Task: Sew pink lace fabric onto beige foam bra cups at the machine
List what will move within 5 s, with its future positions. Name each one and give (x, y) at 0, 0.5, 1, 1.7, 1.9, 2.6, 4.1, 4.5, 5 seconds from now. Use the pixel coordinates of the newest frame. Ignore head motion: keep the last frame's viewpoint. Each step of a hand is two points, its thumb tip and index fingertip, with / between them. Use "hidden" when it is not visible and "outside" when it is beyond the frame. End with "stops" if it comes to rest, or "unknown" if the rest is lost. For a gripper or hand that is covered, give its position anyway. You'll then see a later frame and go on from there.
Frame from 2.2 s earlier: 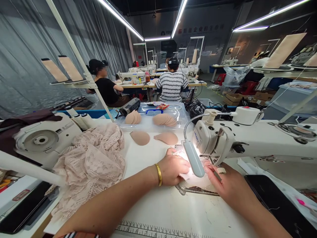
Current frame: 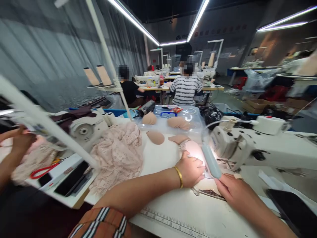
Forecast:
pink lace fabric piece: hidden hidden (163, 210) (192, 225) outside outside (180, 208) (175, 223) (176, 236)
beige foam bra cup: (156, 137) (156, 137) (156, 137) (156, 137) (156, 137) (156, 137) (160, 138) (186, 187) (183, 211)
left hand: (207, 177)/(205, 173) (145, 178)/(152, 164) (157, 190)/(161, 187) (177, 200)/(177, 196) (183, 207)/(183, 202) (192, 233)/(183, 213) (164, 134)/(163, 134) (180, 188)/(171, 182) (194, 237)/(201, 204)

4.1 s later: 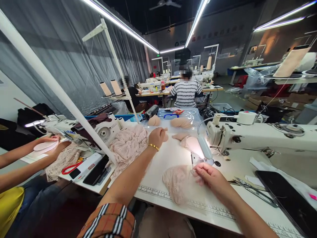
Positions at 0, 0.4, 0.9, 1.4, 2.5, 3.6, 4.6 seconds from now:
pink lace fabric piece: (181, 183) (177, 190) (178, 198) (180, 160) (182, 153) (185, 150) (174, 161)
beige foam bra cup: (162, 136) (186, 173) (181, 190) (183, 163) (197, 159) (201, 161) (182, 158)
left hand: (166, 131)/(165, 131) (179, 167)/(173, 165) (190, 195)/(195, 177) (180, 172)/(177, 167) (198, 167)/(195, 168) unknown
right hand: (196, 166)/(195, 171) (203, 166)/(195, 169) (194, 187)/(189, 183) (197, 171)/(188, 167) (213, 169)/(205, 171) (214, 165)/(211, 168) (190, 165)/(190, 158)

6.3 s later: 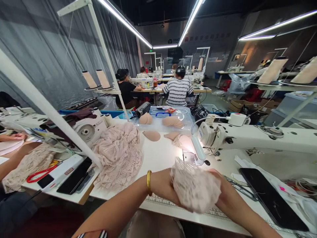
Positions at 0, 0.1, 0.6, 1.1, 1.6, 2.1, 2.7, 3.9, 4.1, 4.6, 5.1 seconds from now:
pink lace fabric piece: (196, 187) (200, 201) (199, 191) (200, 187) (199, 185) (199, 175) (199, 173) (197, 167) (196, 167) (200, 169) (199, 167)
beige foam bra cup: (198, 182) (200, 180) (198, 173) (198, 170) (197, 168) hidden hidden hidden hidden hidden hidden
left hand: (194, 205)/(199, 192) (190, 202)/(191, 198) (189, 184)/(189, 182) (189, 179)/(187, 177) (188, 174)/(188, 174) (186, 167)/(185, 167) (185, 162)/(185, 167) (192, 169)/(191, 165) (193, 173)/(195, 168) (189, 167)/(190, 167) (186, 163)/(190, 165)
right hand: (203, 185)/(199, 175) (205, 175)/(201, 179) (206, 166)/(200, 170) (209, 165)/(201, 167) (210, 165)/(201, 165) (206, 169)/(199, 169) (208, 172)/(202, 175) (208, 166)/(201, 159) (203, 169)/(195, 162) (210, 166)/(201, 164) unknown

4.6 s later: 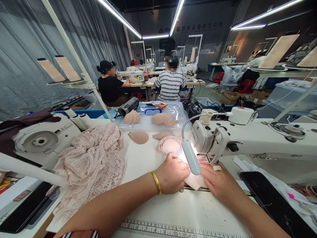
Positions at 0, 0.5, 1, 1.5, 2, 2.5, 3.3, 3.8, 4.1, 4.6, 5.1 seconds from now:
pink lace fabric piece: (194, 180) (193, 177) (195, 179) (193, 181) (193, 179) (194, 178) (195, 178) (195, 179) (193, 177) (188, 168) (178, 148)
left hand: (181, 179)/(182, 178) (177, 173)/(182, 176) (178, 176)/(181, 179) (179, 178)/(180, 181) (178, 175)/(181, 178) (183, 173)/(184, 174) (179, 174)/(182, 176) (186, 182)/(185, 184) (191, 185)/(186, 185) (185, 170)/(181, 171) (169, 151)/(173, 152)

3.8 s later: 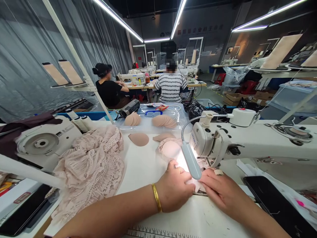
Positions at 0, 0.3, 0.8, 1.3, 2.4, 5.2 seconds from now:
lace-covered bra cup: (170, 148) (170, 148) (170, 148) (168, 144) (162, 164) hidden
pink lace fabric piece: (196, 183) (194, 181) (189, 171) (178, 150) (187, 169) (125, 229)
left hand: (187, 186)/(186, 188) (192, 189)/(187, 189) (185, 173)/(182, 175) (169, 153)/(173, 155) (191, 179)/(185, 175) (155, 209)/(158, 200)

